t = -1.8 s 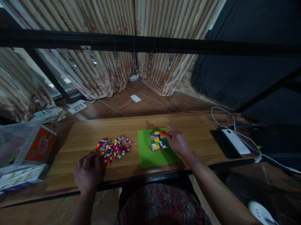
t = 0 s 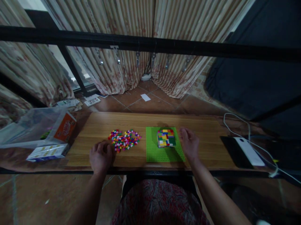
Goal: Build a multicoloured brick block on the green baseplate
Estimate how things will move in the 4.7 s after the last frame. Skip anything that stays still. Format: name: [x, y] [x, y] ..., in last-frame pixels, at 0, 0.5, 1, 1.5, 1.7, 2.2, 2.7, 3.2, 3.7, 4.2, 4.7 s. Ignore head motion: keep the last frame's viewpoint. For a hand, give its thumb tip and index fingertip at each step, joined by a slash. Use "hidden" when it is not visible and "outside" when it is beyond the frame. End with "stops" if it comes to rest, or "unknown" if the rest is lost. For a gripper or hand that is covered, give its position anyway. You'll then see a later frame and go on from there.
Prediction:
right hand: [183, 129]/[179, 130] [144, 147]/[139, 145] [135, 143]/[131, 141] [123, 139]/[122, 140] [127, 138]/[126, 140] [127, 133]/[125, 133] [132, 144]/[129, 145] [175, 139]/[173, 139] [171, 135]/[168, 136] stops

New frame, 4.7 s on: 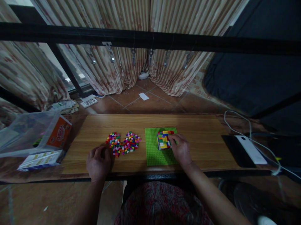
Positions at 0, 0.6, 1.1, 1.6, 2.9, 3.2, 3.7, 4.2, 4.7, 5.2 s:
small yellow brick: hidden hidden hidden hidden [149, 144] [177, 139] [170, 136] [172, 135] [170, 136] [170, 136]
right hand: [171, 137]/[167, 139] [159, 150]/[155, 149] [135, 152]/[134, 152] [138, 148]/[134, 150] [150, 146]/[148, 146] [176, 138]/[176, 139] [172, 136]/[170, 137] [173, 135]/[172, 135] [171, 134]/[173, 135] [179, 132]/[180, 134]

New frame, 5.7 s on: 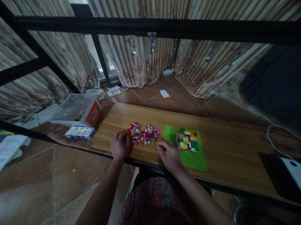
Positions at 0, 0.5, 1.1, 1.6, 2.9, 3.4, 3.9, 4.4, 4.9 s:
small lilac brick: hidden hidden [170, 145] hidden [196, 137] [194, 137] stops
right hand: [159, 146]/[156, 146] [148, 143]/[146, 144] [173, 145]/[168, 143] unknown

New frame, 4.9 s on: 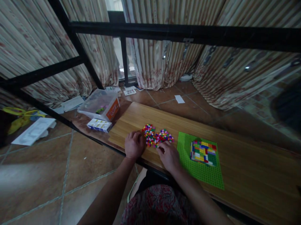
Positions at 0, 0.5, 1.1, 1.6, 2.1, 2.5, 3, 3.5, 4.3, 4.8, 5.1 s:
small pink brick: hidden [158, 145] [203, 156] [214, 150] stops
small pale brick: hidden hidden hidden hidden hidden hidden hidden hidden [169, 144] [174, 145] [208, 147]
right hand: [159, 148]/[157, 148] [159, 147]/[158, 148] [205, 158]/[200, 157] [217, 150]/[212, 149] [219, 151]/[217, 148] [217, 149]/[215, 149] [217, 148]/[215, 148] [224, 154]/[220, 154] [170, 146]/[167, 144] [177, 148]/[173, 148] [210, 149]/[204, 147]

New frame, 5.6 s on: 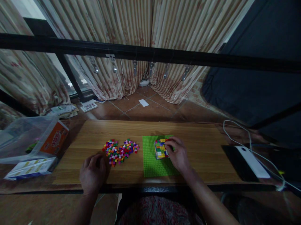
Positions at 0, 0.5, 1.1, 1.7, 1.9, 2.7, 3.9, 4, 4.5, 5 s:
small dark brick: hidden hidden hidden hidden [126, 160] [135, 165] [167, 146] [168, 144] [166, 143] [166, 143]
right hand: [167, 145]/[164, 145] [166, 143]/[167, 142] [166, 144]/[168, 139] [128, 161]/[126, 161] [127, 160]/[126, 160] [138, 166]/[134, 167] [167, 145]/[167, 138] [168, 143]/[170, 138] [165, 142]/[165, 139] [165, 142]/[164, 139]

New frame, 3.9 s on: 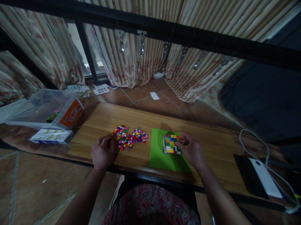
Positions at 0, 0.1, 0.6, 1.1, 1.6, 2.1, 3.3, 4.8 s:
small purple brick: hidden hidden hidden hidden hidden hidden [143, 140] [171, 140]
right hand: [178, 141]/[179, 134] [179, 140]/[181, 135] [175, 138]/[175, 135] [176, 138]/[175, 135] [148, 141]/[145, 141] [146, 142]/[142, 142] [144, 142]/[142, 141] [173, 142]/[169, 142]

